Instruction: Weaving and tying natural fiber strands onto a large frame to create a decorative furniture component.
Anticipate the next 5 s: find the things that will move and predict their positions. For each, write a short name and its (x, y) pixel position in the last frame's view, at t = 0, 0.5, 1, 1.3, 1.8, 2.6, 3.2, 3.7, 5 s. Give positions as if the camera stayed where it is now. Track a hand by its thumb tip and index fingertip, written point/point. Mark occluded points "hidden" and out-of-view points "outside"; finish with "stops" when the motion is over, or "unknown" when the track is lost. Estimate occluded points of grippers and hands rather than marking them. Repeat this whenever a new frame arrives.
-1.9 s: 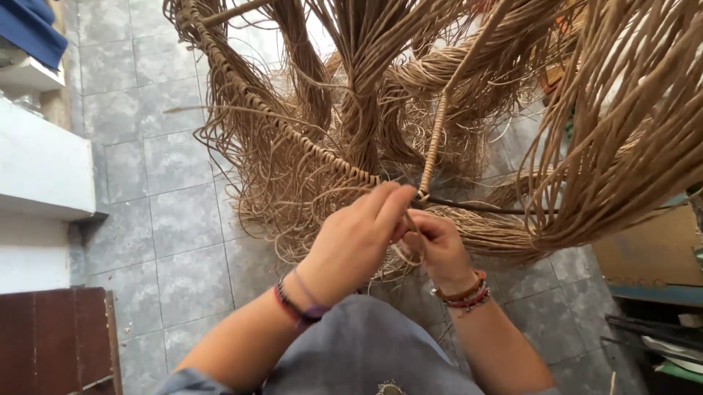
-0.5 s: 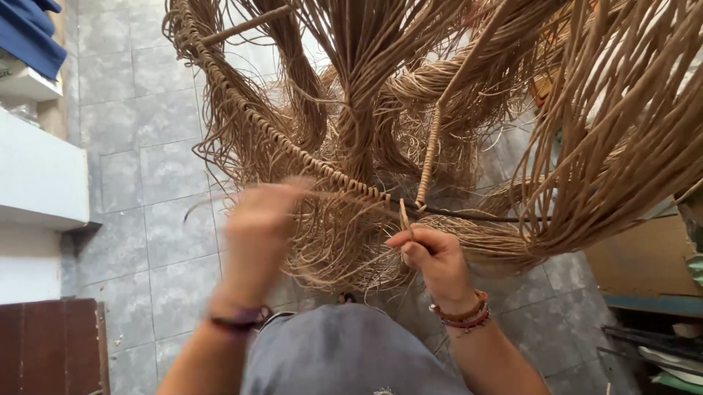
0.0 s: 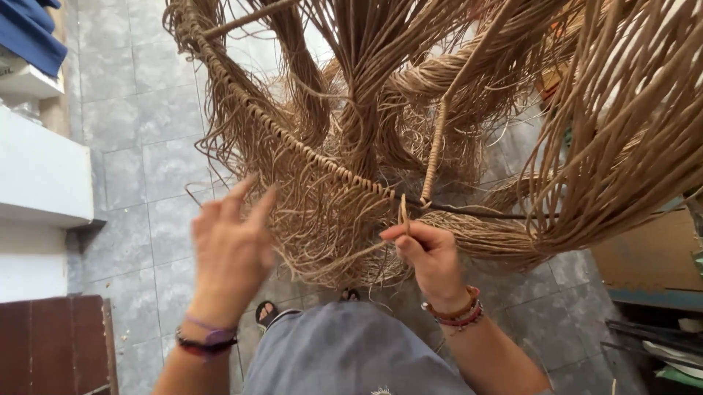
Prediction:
tan fiber strand: (379, 244) (394, 226) (387, 211) (382, 203) (322, 222) (319, 313) hidden hidden hidden
left hand: (266, 228)/(276, 191) (341, 168)/(365, 215) (319, 123)/(349, 167) (316, 115)/(351, 162) (334, 219)/(338, 267) (352, 270)/(377, 267) outside outside outside
right hand: (397, 235)/(385, 234) (412, 231)/(415, 228) (414, 248)/(402, 234) (412, 250)/(399, 239) (415, 240)/(413, 210) (401, 225)/(407, 194) outside outside outside

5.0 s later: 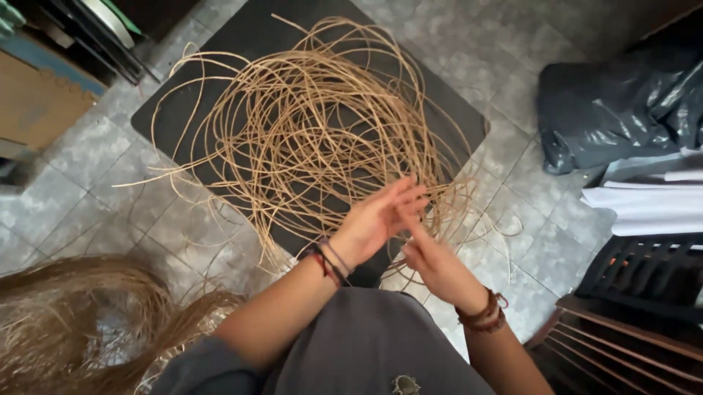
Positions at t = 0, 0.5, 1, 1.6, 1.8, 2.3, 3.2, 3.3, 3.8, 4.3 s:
tan fiber strand: (404, 203) (397, 203) (382, 199) (401, 208) (387, 191) (372, 185) (394, 202) (407, 204) (381, 188) (418, 242)
left hand: (395, 187)/(410, 177) (392, 210)/(393, 221) (348, 184)/(366, 176) (369, 175)/(384, 185) (341, 161)/(354, 162) (291, 136)/(311, 142) (423, 209)/(430, 215) (376, 186)/(387, 204) (314, 161)/(334, 170) (367, 215)/(385, 226)
right hand: (404, 251)/(404, 209) (429, 209)/(415, 195) (398, 231)/(390, 245) (444, 225)/(430, 224) (427, 210)/(414, 205) (448, 218)/(440, 222) (428, 218)/(417, 221) (447, 218)/(430, 207) (470, 232)/(452, 222) (464, 261)/(443, 258)

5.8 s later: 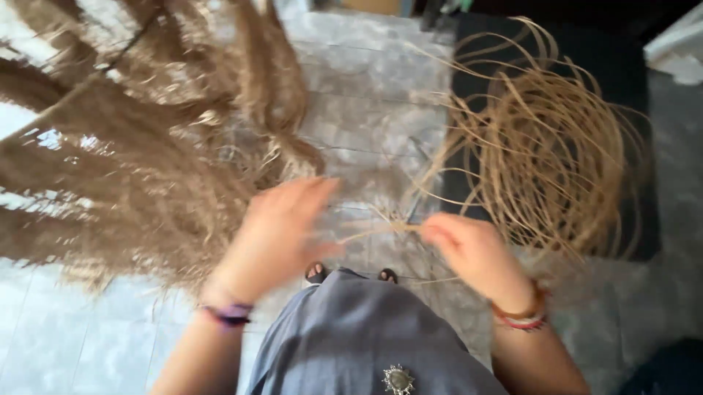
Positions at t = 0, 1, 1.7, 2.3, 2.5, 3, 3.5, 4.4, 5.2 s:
tan fiber strand: (401, 227) (198, 205) (209, 132) (186, 128) (184, 114) (125, 88) (178, 88) (156, 85) (158, 127)
left hand: (339, 254)/(336, 184) (205, 240)/(157, 183) (199, 139)/(204, 138) (166, 163)/(168, 156) (179, 133)/(134, 115) (195, 88)/(141, 82) (209, 100)/(218, 99) (119, 101)/(122, 95) (142, 143)/(157, 187)
right hand: (429, 232)/(422, 234) (216, 191)/(231, 195) (217, 128)/(230, 129) (209, 95)/(224, 95) (189, 72)/(195, 82) (128, 67)/(132, 67) (184, 86)/(177, 92) (168, 77)/(173, 87) (175, 108)/(178, 113)

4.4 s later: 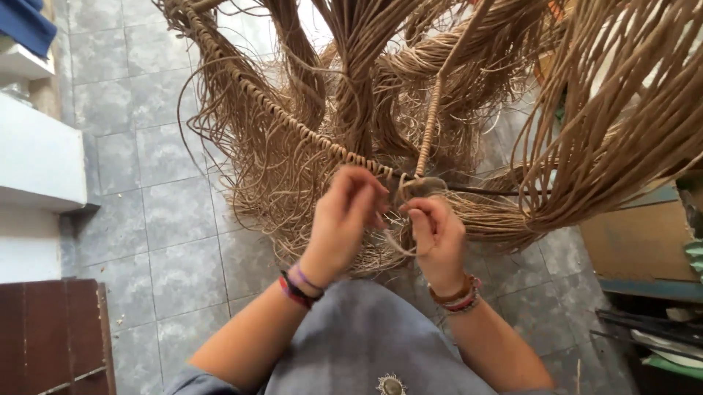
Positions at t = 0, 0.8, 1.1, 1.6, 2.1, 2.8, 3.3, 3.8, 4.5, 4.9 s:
tan fiber strand: (401, 203) (362, 206) (391, 202) (401, 213) (406, 212) (397, 202) (394, 206) (352, 228) (390, 192) (383, 195)
left hand: (369, 186)/(376, 185) (338, 212)/(304, 222) (376, 205)/(374, 191) (378, 196)/(397, 171) (385, 205)/(397, 186) (400, 209)/(393, 186) (381, 221)/(386, 187) (266, 235)/(258, 219) (347, 117)/(352, 156) (326, 97)/(338, 136)
right hand: (415, 204)/(408, 206) (388, 211)/(384, 216) (395, 213)/(386, 219) (408, 209)/(398, 217) (405, 217)/(395, 224) (400, 210)/(387, 215) (398, 217)/(385, 221) (395, 207)/(379, 211) (404, 217)/(402, 214) (397, 212)/(382, 222)

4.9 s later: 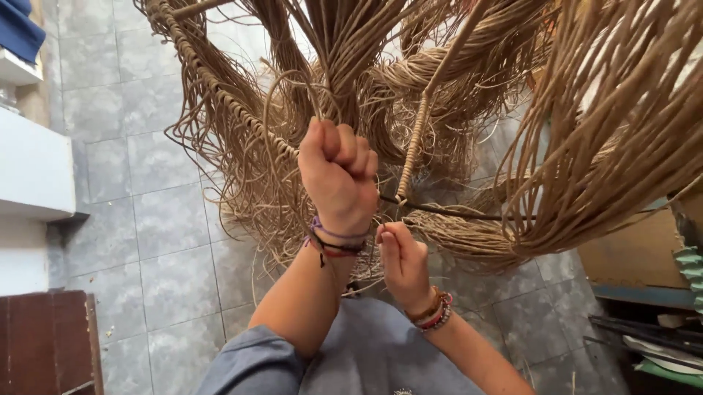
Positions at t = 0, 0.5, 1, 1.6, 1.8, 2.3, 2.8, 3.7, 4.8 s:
tan fiber strand: (376, 217) (365, 218) (381, 244) (291, 202) (277, 191) hidden hidden hidden hidden
large round frame with fiber fringe: (370, 104) (370, 104) (378, 102) (321, 83) (299, 77) (278, 53) (259, 22) outside (394, 129)
left hand: (315, 123)/(328, 162) (322, 181)/(339, 218) (368, 260)/(352, 275) (281, 239)/(265, 251) (244, 225)/(240, 220) (265, 151)/(255, 146) (216, 110)/(210, 102) (209, 93)/(198, 82) (141, 105)/(148, 100)
right hand: (391, 234)/(376, 243) (380, 238)/(367, 241) (405, 218)/(402, 195) (318, 185)/(334, 187) (290, 175)/(313, 185) (284, 169)/(313, 164) (236, 140)/(263, 151) (233, 103)/(248, 89) (196, 175)/(203, 139)

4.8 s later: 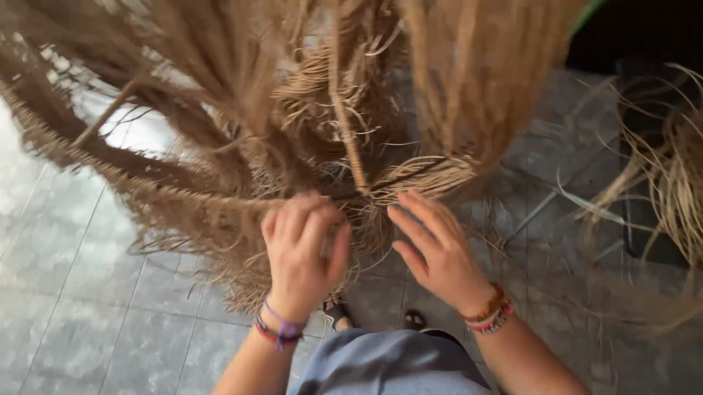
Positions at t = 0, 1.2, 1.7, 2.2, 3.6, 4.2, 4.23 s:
tan fiber strand: hidden hidden hidden (612, 282) outside outside outside
left hand: (349, 225)/(343, 220) outside (622, 314)/(607, 309) (621, 270)/(605, 272) outside outside outside
right hand: (394, 240)/(385, 210) outside (639, 368)/(645, 373) (667, 369)/(670, 367) outside outside outside

